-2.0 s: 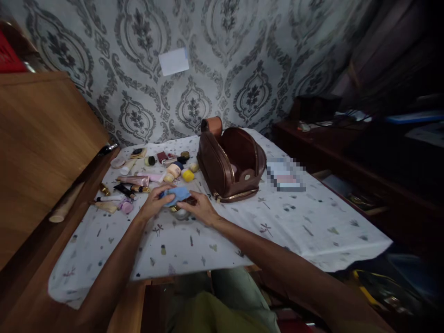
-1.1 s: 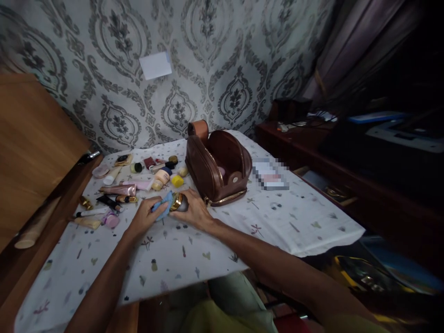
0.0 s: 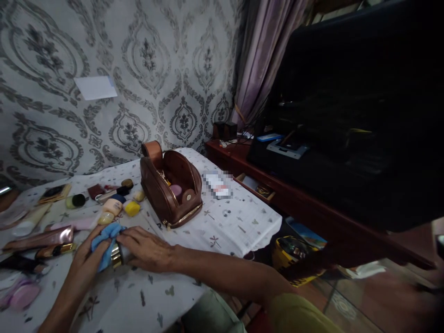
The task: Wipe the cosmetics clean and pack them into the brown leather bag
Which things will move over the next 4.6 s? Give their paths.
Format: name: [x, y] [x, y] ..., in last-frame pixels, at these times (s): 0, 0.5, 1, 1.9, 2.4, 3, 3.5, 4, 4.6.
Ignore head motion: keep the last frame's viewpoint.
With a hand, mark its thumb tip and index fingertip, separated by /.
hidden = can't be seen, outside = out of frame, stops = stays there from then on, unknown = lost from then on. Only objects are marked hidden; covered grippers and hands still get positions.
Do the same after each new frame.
blue cleaning cloth: [105, 242] [109, 240] [116, 240] [110, 246] [102, 238] [117, 239] [119, 239] [110, 244] [110, 244]
frosted bottle with gold collar: [117, 253] [124, 240] [134, 233] [128, 238] [121, 239] [128, 234] [128, 235] [126, 232] [126, 232]
left hand: [111, 235]/[112, 227] [116, 231]/[120, 226] [121, 244]/[122, 252] [126, 241]/[116, 245] [101, 231]/[103, 225] [129, 245]/[124, 222] [132, 249]/[124, 221] [122, 242]/[121, 223] [122, 241]/[123, 224]
right hand: [124, 265]/[114, 240] [123, 260]/[121, 225] [123, 249]/[125, 223] [124, 255]/[122, 226] [121, 247]/[123, 224] [128, 233]/[129, 220] [129, 229]/[128, 221] [127, 232]/[128, 221] [126, 234]/[128, 222]

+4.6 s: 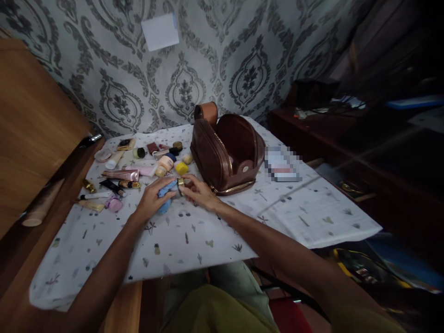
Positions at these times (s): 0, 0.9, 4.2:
left hand: [175, 192]/[176, 179] [174, 193]/[175, 182] [161, 185]/[158, 178]
right hand: [179, 188]/[179, 179] [177, 190]/[182, 181] [187, 199]/[184, 169]

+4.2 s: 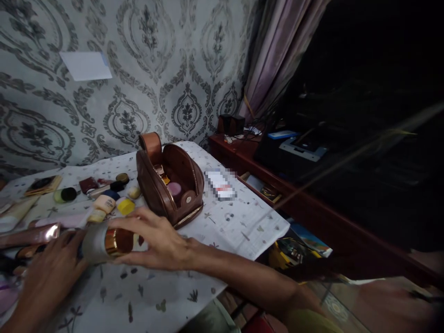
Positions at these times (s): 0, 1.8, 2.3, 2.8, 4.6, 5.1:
blue cleaning cloth: hidden [66, 261] [66, 261] [66, 261] [66, 261] [87, 245]
frosted bottle with gold collar: [105, 242] [174, 198] [176, 194] hidden [177, 199] [177, 199]
dark brown bottle with white cap: [88, 186] [88, 186] [88, 186] [88, 186] [106, 243] [116, 247]
left hand: [88, 240]/[87, 229] [169, 255]/[178, 252] [162, 264]/[172, 260] [109, 239]/[121, 232] [107, 248]/[112, 223] [84, 265]/[92, 245]
right hand: [113, 264]/[108, 221] [183, 210]/[174, 195] [180, 208]/[169, 191] [178, 195]/[174, 199] [122, 222]/[121, 213] [118, 233]/[118, 221]

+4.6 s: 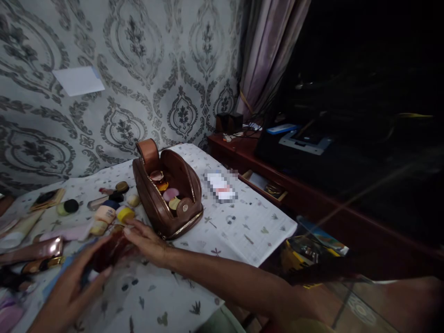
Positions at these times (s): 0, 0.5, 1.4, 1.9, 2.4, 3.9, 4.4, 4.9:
blue cleaning cloth: [66, 270] [88, 257] [105, 262] [95, 268] [86, 286] [104, 262] [79, 301] [113, 274]
dark brown bottle with white cap: [108, 253] [118, 257] [124, 241] [128, 259] [126, 264] [121, 263] [119, 270] [136, 267]
left hand: [104, 261]/[109, 235] [85, 278]/[92, 257] [93, 291]/[110, 277] [87, 272]/[100, 255] [84, 271]/[94, 266] [90, 281]/[104, 261] [65, 318]/[82, 289] [101, 300]/[109, 275]
right hand: [118, 233]/[119, 223] [115, 245]/[116, 231] [114, 247]/[122, 233] [120, 245]/[112, 239] [132, 279]/[123, 252] [102, 286]/[106, 274] [110, 282]/[119, 265] [111, 297]/[117, 274]

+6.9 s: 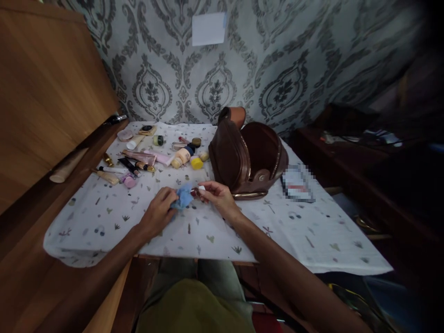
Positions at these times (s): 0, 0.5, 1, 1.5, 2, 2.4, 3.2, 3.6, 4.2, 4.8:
blue cleaning cloth: [184, 195] [182, 194] [184, 190] [185, 195] [185, 192] [187, 196] [209, 164] [238, 137] [251, 154] [249, 154]
dark brown bottle with white cap: [195, 192] [187, 201] [186, 202] [187, 201] [188, 202] [191, 201] [223, 167] [254, 138] [251, 134] hidden
left hand: [174, 203]/[179, 202] [181, 184]/[187, 190] [185, 181]/[180, 195] [191, 206]/[188, 188] [184, 197]/[190, 188] [190, 209]/[193, 187] [222, 170]/[217, 157] [249, 145]/[239, 125] [244, 161]/[258, 155] [241, 162]/[255, 155]
right hand: [199, 190]/[198, 186] [198, 198]/[196, 190] [196, 202]/[192, 191] [196, 197]/[198, 192] [199, 191]/[197, 193] [199, 187]/[201, 195] [256, 160]/[245, 155] [292, 123]/[287, 123] [267, 130]/[260, 128] [251, 129]/[246, 130]

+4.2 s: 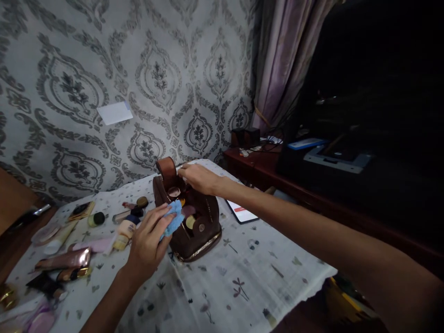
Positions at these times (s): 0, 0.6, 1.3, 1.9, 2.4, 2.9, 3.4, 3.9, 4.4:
blue cleaning cloth: [173, 217] [172, 217] [172, 218] [174, 217] [162, 229] [125, 224] [124, 215] [105, 231] [106, 276]
beige foundation bottle with black cap: [126, 215] [126, 215] [126, 215] [126, 215] [126, 215] [126, 215] [131, 211] [120, 214] [133, 247]
left hand: [170, 227]/[178, 215] [168, 228]/[177, 216] [167, 228]/[175, 217] [168, 228]/[177, 216] [157, 243]/[164, 224] [121, 232]/[123, 221] [115, 223]/[123, 210] [114, 221]/[109, 226] [114, 268]/[120, 261]
right hand: [187, 179]/[182, 179] [178, 178]/[176, 180] [180, 176]/[180, 181] [182, 182]/[178, 182] [174, 180]/[179, 183] [137, 275]/[134, 254] [141, 250]/[139, 228] [141, 253]/[133, 236] [132, 246]/[134, 233]

